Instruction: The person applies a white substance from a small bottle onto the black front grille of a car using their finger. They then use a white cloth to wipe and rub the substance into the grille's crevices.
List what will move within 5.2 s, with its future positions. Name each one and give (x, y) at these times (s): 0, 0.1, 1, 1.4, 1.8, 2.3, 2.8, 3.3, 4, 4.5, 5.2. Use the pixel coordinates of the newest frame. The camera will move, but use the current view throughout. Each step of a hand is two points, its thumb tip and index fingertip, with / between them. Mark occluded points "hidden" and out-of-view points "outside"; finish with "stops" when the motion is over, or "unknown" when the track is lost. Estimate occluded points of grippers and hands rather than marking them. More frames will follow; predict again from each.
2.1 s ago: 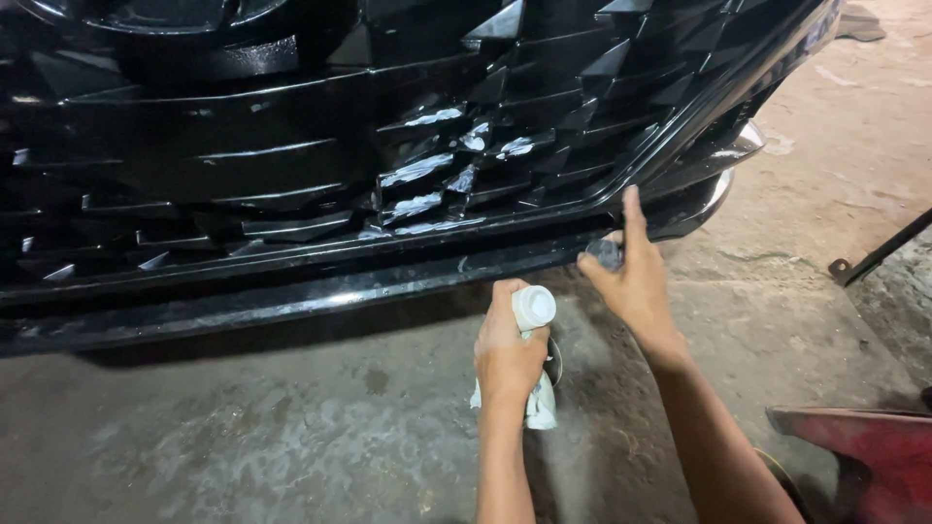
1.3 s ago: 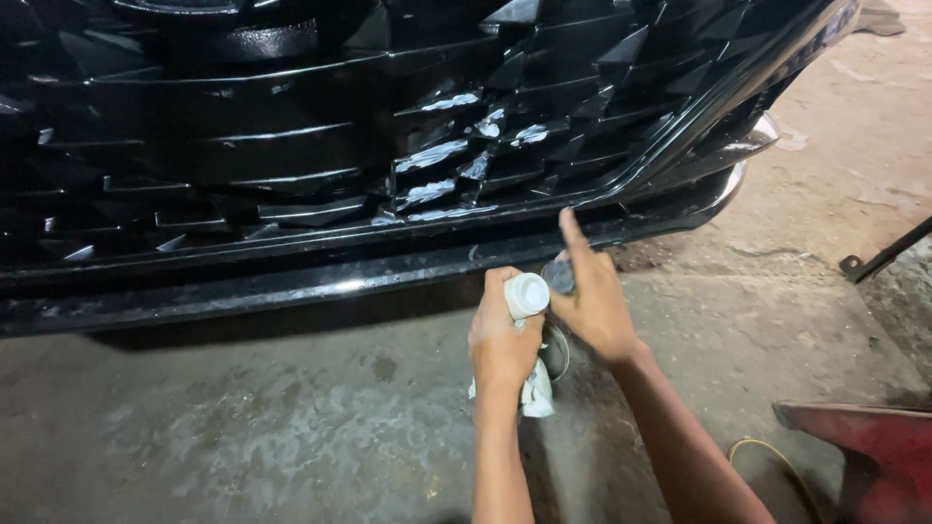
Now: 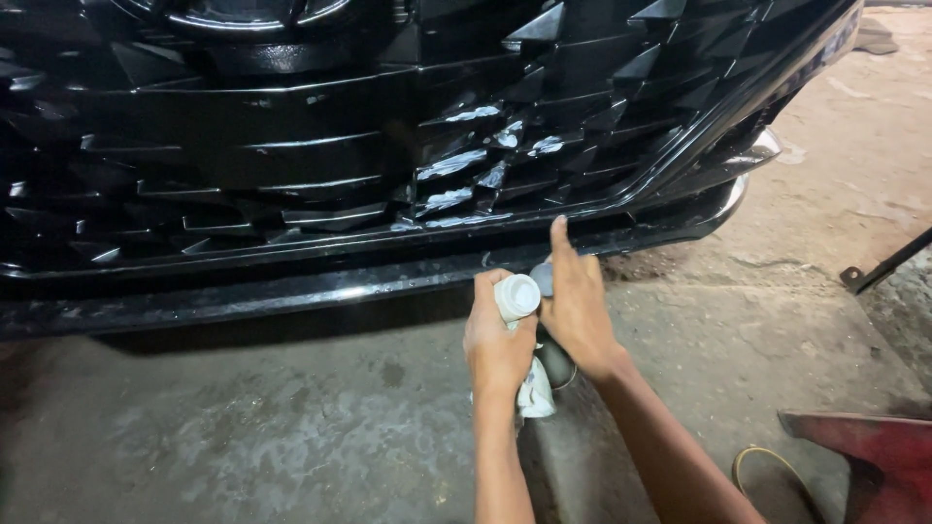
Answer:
small white bottle: (517, 298) (511, 299) (498, 312) (494, 308) (494, 312) (465, 315) (452, 316) (431, 317) (421, 320) (414, 322) (408, 322)
white cloth: (534, 390) (531, 391) (505, 402) (513, 404) (514, 410) (493, 413) (485, 417) (468, 416) (461, 420) (454, 422) (451, 421)
dark round bottle cap: (543, 278) (539, 276) (538, 341) (561, 313) (536, 270) (504, 284) (505, 279) (476, 293) (473, 285) hidden hidden
left hand: (531, 312)/(512, 277) (526, 314)/(506, 278) (500, 326)/(496, 290) (500, 324)/(486, 288) (504, 327)/(488, 291) (479, 325)/(461, 290) (467, 330)/(446, 293) (449, 327)/(426, 291) (440, 331)/(420, 296) (433, 334)/(411, 299) (427, 333)/(405, 299)
right hand: (536, 291)/(561, 223) (528, 291)/(549, 228) (529, 358)/(506, 319) (553, 306)/(543, 258) (529, 271)/(573, 219) (490, 290)/(546, 221) (493, 285)/(549, 224) (467, 304)/(496, 231) (464, 293)/(496, 227) (447, 307)/(459, 233) (454, 300)/(455, 233)

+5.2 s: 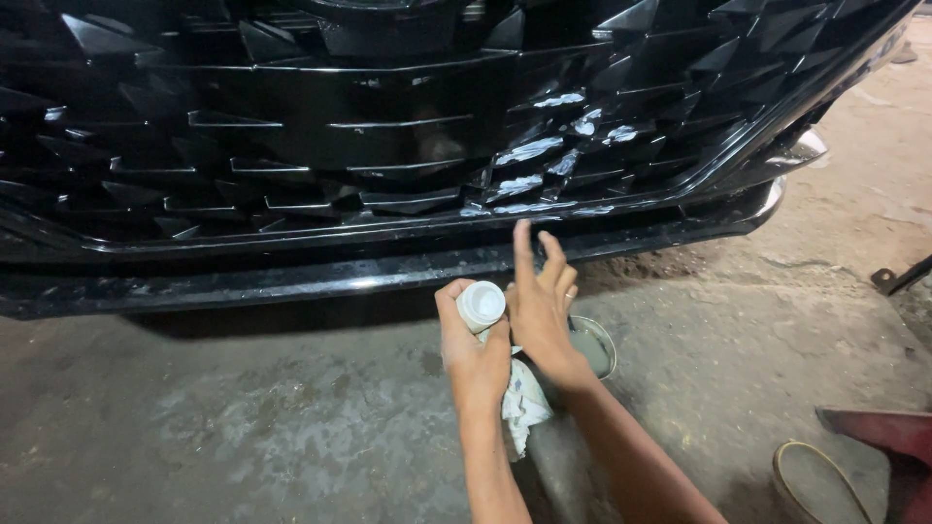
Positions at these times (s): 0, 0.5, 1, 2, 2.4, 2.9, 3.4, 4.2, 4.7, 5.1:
small white bottle: (481, 307) (478, 307) (439, 300) (438, 280) (405, 295) (386, 297) (393, 288) (355, 315) (305, 305) (283, 309)
white cloth: (526, 403) (521, 403) (486, 385) (478, 366) (428, 393) (396, 397) (400, 382) (358, 422) (320, 410) (302, 413)
left hand: (499, 318)/(477, 284) (495, 318)/(473, 286) (457, 306)/(433, 276) (456, 276)/(434, 257) (427, 294)/(406, 276) (397, 306)/(394, 278) (403, 299)/(393, 262) (358, 335)/(360, 289) (316, 317)/(305, 277) (296, 321)/(284, 280)
right hand: (513, 289)/(520, 222) (516, 285)/(529, 221) (507, 291)/(513, 225) (462, 287)/(483, 223) (442, 288)/(468, 237) (411, 294)/(444, 233) (445, 311)/(438, 276) (392, 358)/(367, 318) (354, 273)/(374, 229) (348, 279)/(371, 233)

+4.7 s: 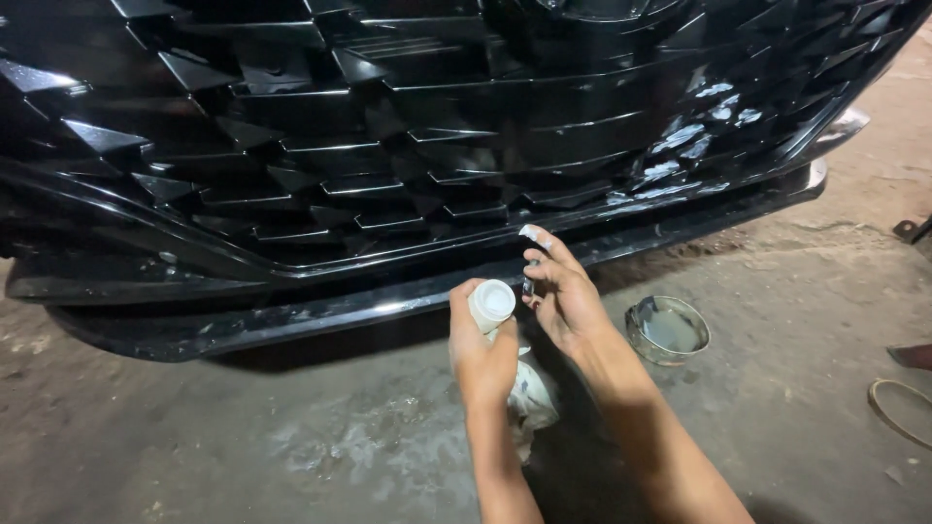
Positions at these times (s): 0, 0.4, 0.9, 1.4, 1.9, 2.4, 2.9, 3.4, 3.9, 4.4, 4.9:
small white bottle: (491, 306) (474, 311) (491, 312) (500, 309) (508, 307) (515, 304) (517, 304) (515, 300) (510, 298) (512, 302) (522, 297)
white cloth: (530, 400) (518, 405) (530, 406) (539, 405) (546, 406) (553, 404) (555, 402) (555, 399) (552, 398) (553, 400) (562, 397)
dark round bottle cap: (527, 288) (517, 289) (545, 281) (551, 281) (557, 274) (575, 260) (568, 267) (550, 270) hidden hidden hidden
left hand: (505, 315)/(485, 280) (490, 321)/(469, 285) (507, 322)/(488, 285) (516, 320)/(496, 284) (524, 317)/(507, 279) (529, 315)/(514, 277) (531, 317)/(515, 277) (530, 313)/(511, 276) (524, 311)/(506, 275) (528, 314)/(508, 275) (535, 310)/(515, 271)
right hand: (526, 271)/(526, 230) (514, 278)/(520, 235) (544, 270)/(555, 227) (548, 272)/(567, 231) (550, 275)/(584, 223) (564, 262)/(596, 207) (555, 275)/(565, 212) (545, 279)/(543, 215) (546, 263)/(544, 214) (567, 268)/(559, 218) (607, 254)/(607, 207)

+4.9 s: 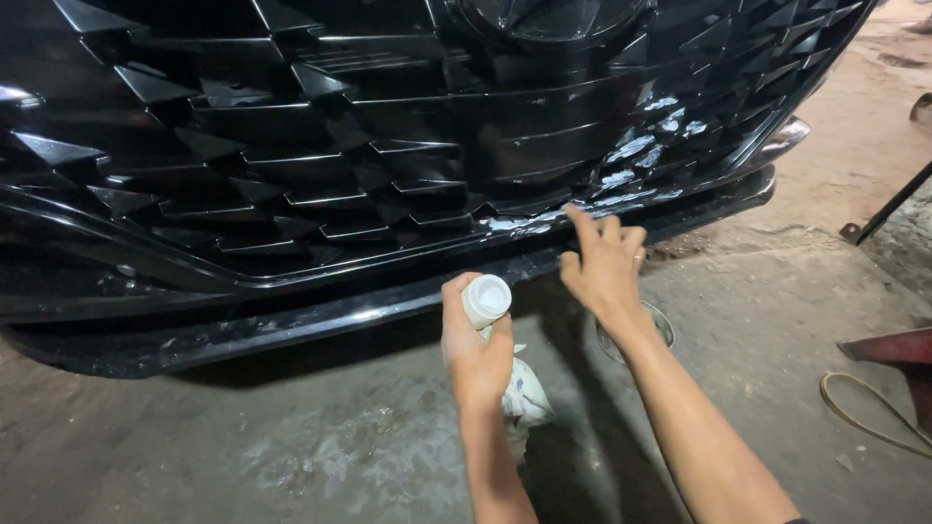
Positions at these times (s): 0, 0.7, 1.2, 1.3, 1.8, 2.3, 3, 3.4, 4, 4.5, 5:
small white bottle: (486, 301) (511, 294) (525, 299) (527, 298) (528, 294) (522, 296) (515, 298) (510, 299) stops
white cloth: (526, 397) (547, 391) (552, 388) (552, 387) (556, 385) (554, 388) (550, 389) stops
dark round bottle cap: hidden (570, 259) (580, 265) (582, 266) (593, 272) (577, 235) hidden hidden hidden hidden hidden
left hand: (499, 314)/(480, 276) (524, 304)/(504, 270) (531, 317)/(524, 276) (530, 318)/(524, 276) (533, 314)/(522, 275) (532, 311)/(517, 276) (525, 310)/(509, 275) stops
right hand: (571, 259)/(570, 215) (562, 269)/(551, 230) (569, 327)/(540, 312) (573, 319)/(546, 305) (590, 288)/(566, 243) (567, 233)/(562, 187) (557, 263)/(558, 205) (556, 267)/(563, 202) (539, 282)/(528, 217) (550, 266)/(541, 201) (545, 257)/(528, 208)

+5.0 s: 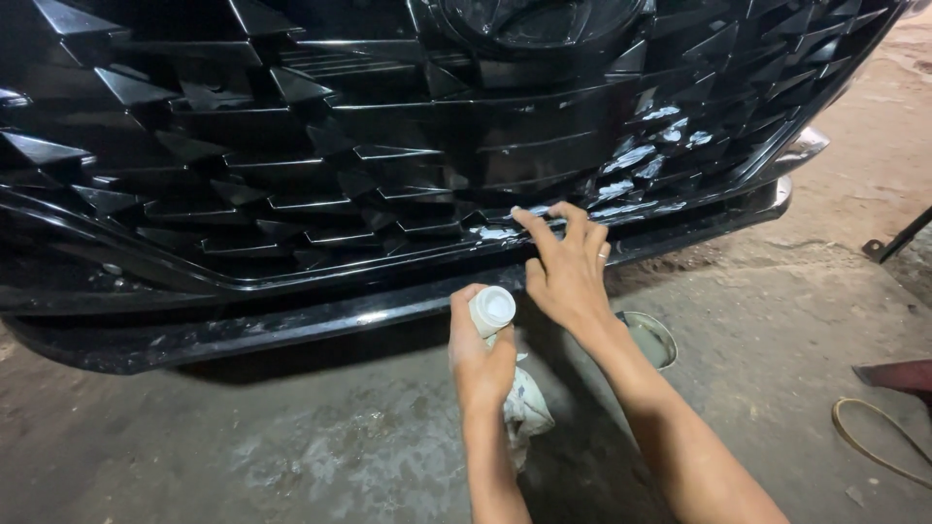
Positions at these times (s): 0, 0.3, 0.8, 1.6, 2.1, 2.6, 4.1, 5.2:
small white bottle: (491, 311) (489, 311) (486, 311) (484, 315) (489, 315) (495, 314) (502, 313) (528, 327)
white cloth: (527, 408) (526, 408) (523, 408) (523, 411) (527, 413) (531, 413) (538, 415) (547, 430)
left hand: (505, 322)/(488, 286) (504, 321)/(486, 285) (501, 322)/(482, 287) (499, 328)/(479, 293) (503, 326)/(483, 292) (510, 327)/(489, 293) (517, 326)/(495, 291) (538, 347)/(529, 306)
right hand: (534, 268)/(518, 218) (525, 260)/(505, 215) (537, 263)/(525, 213) (514, 263)/(489, 213) (553, 253)/(545, 203) (540, 267)/(521, 217) (577, 259)/(561, 208) (583, 349)/(550, 333)

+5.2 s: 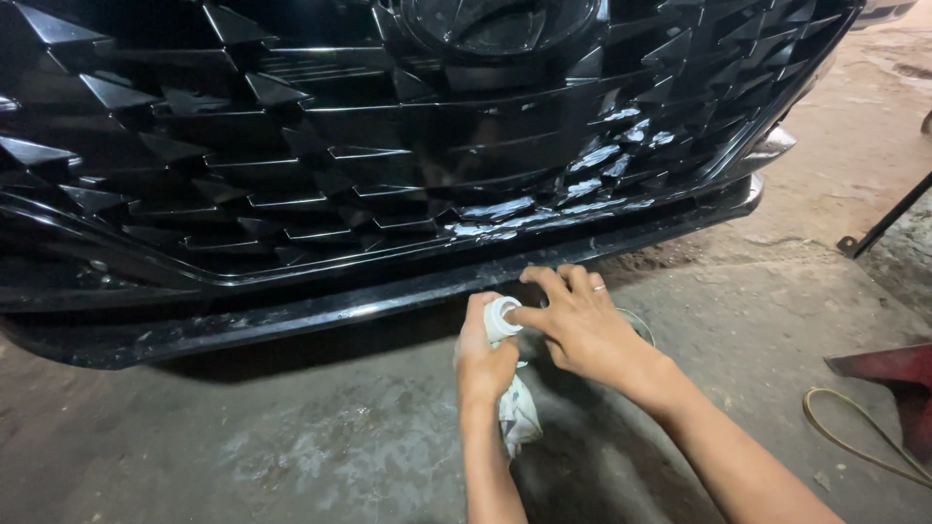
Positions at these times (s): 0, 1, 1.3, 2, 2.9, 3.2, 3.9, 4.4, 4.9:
small white bottle: (501, 319) (502, 311) (510, 310) (497, 314) (464, 329) stops
white cloth: (518, 416) (524, 406) (527, 400) (527, 406) (492, 421) stops
dark round bottle cap: hidden (564, 317) (562, 321) (550, 266) (487, 255) hidden hidden hidden hidden
left hand: (511, 337)/(503, 299) (505, 333)/(497, 293) (509, 334)/(507, 293) (511, 328)/(491, 294) (473, 347)/(459, 313) (468, 352)/(454, 316) stops
right hand: (555, 340)/(523, 325) (559, 338)/(523, 305) (557, 344)/(528, 324) (542, 287)/(528, 214) (473, 263)/(512, 183) (491, 264)/(519, 183) (521, 255)/(533, 182) (527, 247)/(526, 183) (519, 267)/(491, 200)

